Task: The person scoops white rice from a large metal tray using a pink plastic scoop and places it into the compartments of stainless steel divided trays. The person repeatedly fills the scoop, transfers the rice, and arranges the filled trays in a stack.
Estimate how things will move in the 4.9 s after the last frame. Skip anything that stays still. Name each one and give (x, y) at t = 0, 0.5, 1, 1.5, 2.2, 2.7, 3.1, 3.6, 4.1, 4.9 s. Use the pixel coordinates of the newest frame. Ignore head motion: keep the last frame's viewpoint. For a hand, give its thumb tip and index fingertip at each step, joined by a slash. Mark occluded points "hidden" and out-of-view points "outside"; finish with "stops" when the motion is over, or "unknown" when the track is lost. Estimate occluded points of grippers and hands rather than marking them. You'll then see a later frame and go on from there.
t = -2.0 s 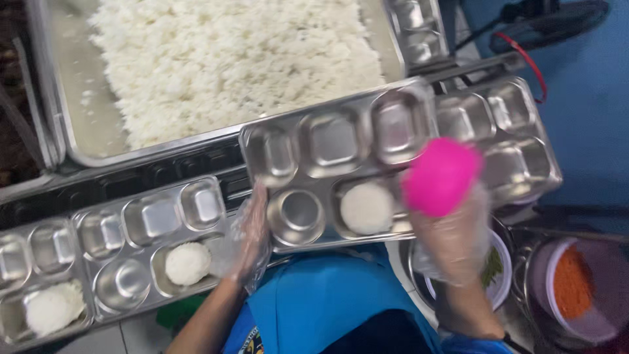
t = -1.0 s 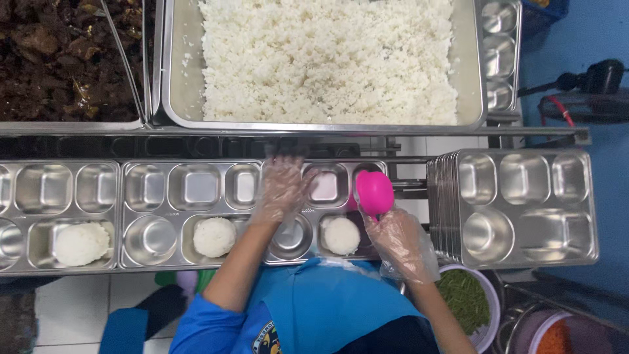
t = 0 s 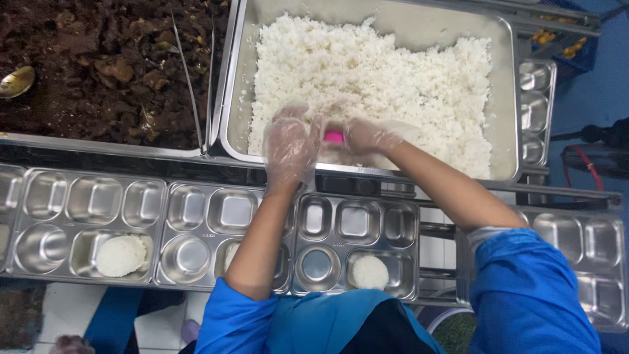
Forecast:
pink plastic scoop: (334, 136) (363, 118) (349, 109) (344, 76) (345, 74) (353, 75) (332, 76) (364, 88) (430, 111) (495, 185)
left hand: (319, 117)/(305, 111) (369, 129)/(331, 66) (372, 52)/(369, 46) (358, 52)/(348, 33) (356, 53)/(354, 48) (349, 48)/(350, 49) (310, 34)/(316, 72) (299, 43)/(330, 33) (427, 142)/(423, 69) (456, 201)/(462, 129)
right hand: (325, 148)/(326, 138) (352, 97)/(335, 89) (356, 67)/(336, 66) (362, 52)/(334, 60) (359, 60)/(345, 60) (361, 57)/(348, 59) (352, 65)/(348, 49) (367, 119)/(356, 99) (419, 163)/(414, 131) (500, 235)/(471, 196)

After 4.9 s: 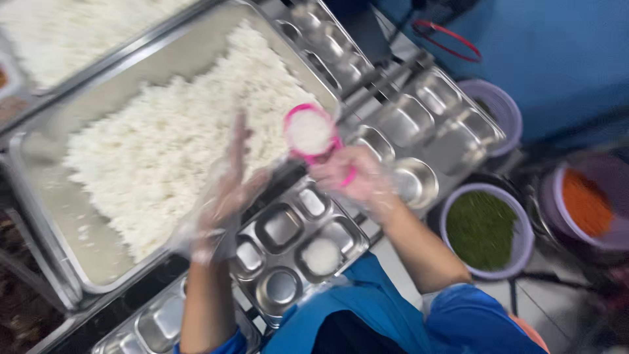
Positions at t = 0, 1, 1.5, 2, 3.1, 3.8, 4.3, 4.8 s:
pink plastic scoop: (310, 132) (515, 93) hidden hidden (548, 76) (420, 92) (234, 98) (248, 157)
steel divided tray: (297, 246) (302, 241) (306, 245) (291, 256) (232, 307) stops
steel divided tray: (423, 143) (423, 143) (441, 137) (455, 133) (459, 134) (322, 244) (319, 234) (319, 234)
left hand: (271, 175)/(238, 116) (368, 226)/(353, 230) (368, 226)/(360, 225) (360, 234)/(349, 234) (387, 184)/(376, 183) (274, 288)/(270, 268) (201, 215)/(198, 218) (188, 174)/(152, 169)
right hand: (340, 166)/(306, 151) (494, 124)/(528, 95) unknown

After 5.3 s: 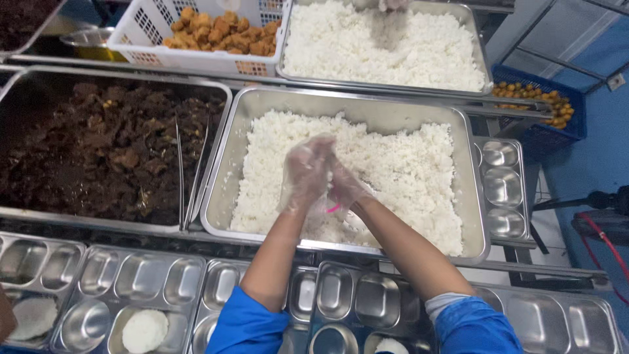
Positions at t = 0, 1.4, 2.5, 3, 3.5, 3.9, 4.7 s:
pink plastic scoop: (332, 197) (330, 182) (333, 184) (326, 151) (336, 149) (312, 156) (410, 169)
left hand: (327, 143)/(326, 137) (327, 132)/(331, 141) (340, 133)/(335, 138) (327, 124)/(335, 130) (331, 125)/(341, 125) (288, 119)/(302, 146) (320, 143)/(319, 133)
right hand: (329, 151)/(318, 145) (327, 141)/(319, 136) (340, 136)/(325, 141) (321, 170)/(335, 129) (341, 131)/(330, 130) (321, 149)/(319, 149) (415, 202)/(400, 184)

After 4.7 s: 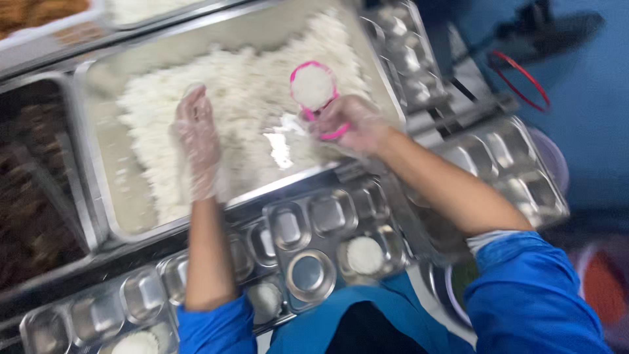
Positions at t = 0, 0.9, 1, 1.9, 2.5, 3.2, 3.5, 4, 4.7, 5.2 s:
pink plastic scoop: (313, 88) (539, 189) (593, 181) (565, 165) (350, 219) (326, 239) (341, 228) (433, 221) (562, 148) (550, 140)
steel divided tray: (228, 280) (228, 280) (228, 280) (228, 280) (233, 280) (216, 284) (135, 322) (69, 352) stops
steel divided tray: (339, 244) (339, 244) (339, 244) (339, 244) (335, 243) (331, 240) (337, 238) (299, 261) (227, 283) (192, 302)
steel divided tray: (491, 182) (491, 182) (491, 182) (491, 182) (491, 182) (491, 182) (491, 182) (491, 182) (485, 175) (476, 175)
left hand: (204, 100)/(200, 88) (312, 149)/(305, 135) (311, 149)/(305, 135) (301, 223)/(294, 200) (279, 254)/(285, 244) (274, 263)/(274, 262) (236, 264)/(229, 278) (231, 265)/(212, 249) (318, 256)/(311, 264) (367, 271)/(364, 249)
right hand: (330, 121)/(311, 108) (525, 212)/(551, 179) (561, 200)/(621, 178) (558, 199)/(582, 188) (339, 234)/(344, 211) (316, 252)/(319, 241) (332, 240)/(332, 228) (390, 222)/(391, 208) (557, 175)/(565, 164) (540, 172)/(560, 159)

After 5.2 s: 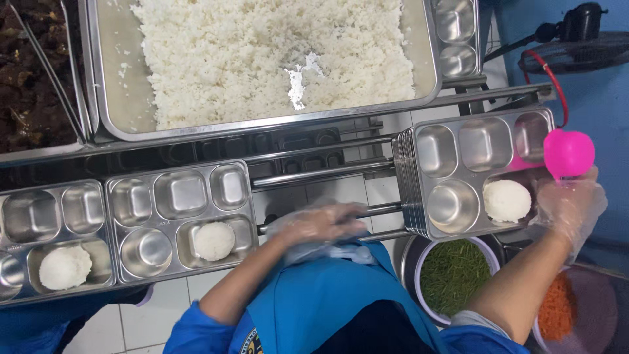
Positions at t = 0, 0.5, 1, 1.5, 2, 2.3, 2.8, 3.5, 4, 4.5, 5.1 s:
pink plastic scoop: (569, 154) (608, 164) (421, 197) (382, 137) (326, 6) (269, 35) (299, 86) (248, 16) (265, 48) outside (261, 54)
steel divided tray: (486, 173) (501, 181) (342, 191) (310, 196) stops
left hand: (361, 229)/(361, 211) (434, 206)/(410, 194) (265, 209)/(264, 199) (241, 190)/(218, 173) (298, 188)/(270, 152) (204, 133)/(180, 108) (254, 86)/(187, 37) outside outside outside outside
right hand: (549, 183)/(572, 175) (583, 210)/(602, 202) (426, 220)/(445, 199) (361, 157)/(353, 126) (318, 13)/outside (259, 49)/(266, 33) (267, 75)/(265, 82) (245, 6)/outside outside/(237, 1) outside outside

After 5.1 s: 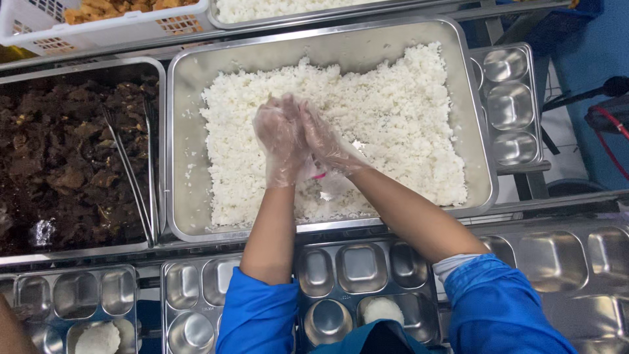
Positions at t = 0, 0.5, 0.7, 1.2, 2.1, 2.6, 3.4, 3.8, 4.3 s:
pink plastic scoop: (313, 157) (301, 112) (304, 114) (293, 123) (616, 274) outside outside outside outside
steel divided tray: (366, 295) (366, 295) (366, 295) (366, 295) (366, 295) (366, 295) (365, 294) (346, 293) (273, 306)
steel divided tray: (555, 285) (555, 285) (555, 285) (555, 285) (555, 285) (555, 285) (531, 277) stops
left hand: (298, 98)/(296, 112) (299, 94)/(304, 86) (275, 92)/(300, 104) (245, 97)/(286, 110) (359, 144)/(359, 141) (466, 296)/(459, 286) (463, 311)/(453, 299) (451, 324)/(415, 311) (391, 307)/(363, 307)
right hand: (299, 105)/(295, 95) (311, 97)/(303, 91) (303, 102)/(304, 95) (293, 127)/(290, 96) (590, 324)/(607, 277) (615, 349)/outside (623, 298)/outside (625, 303)/outside (626, 311)/outside

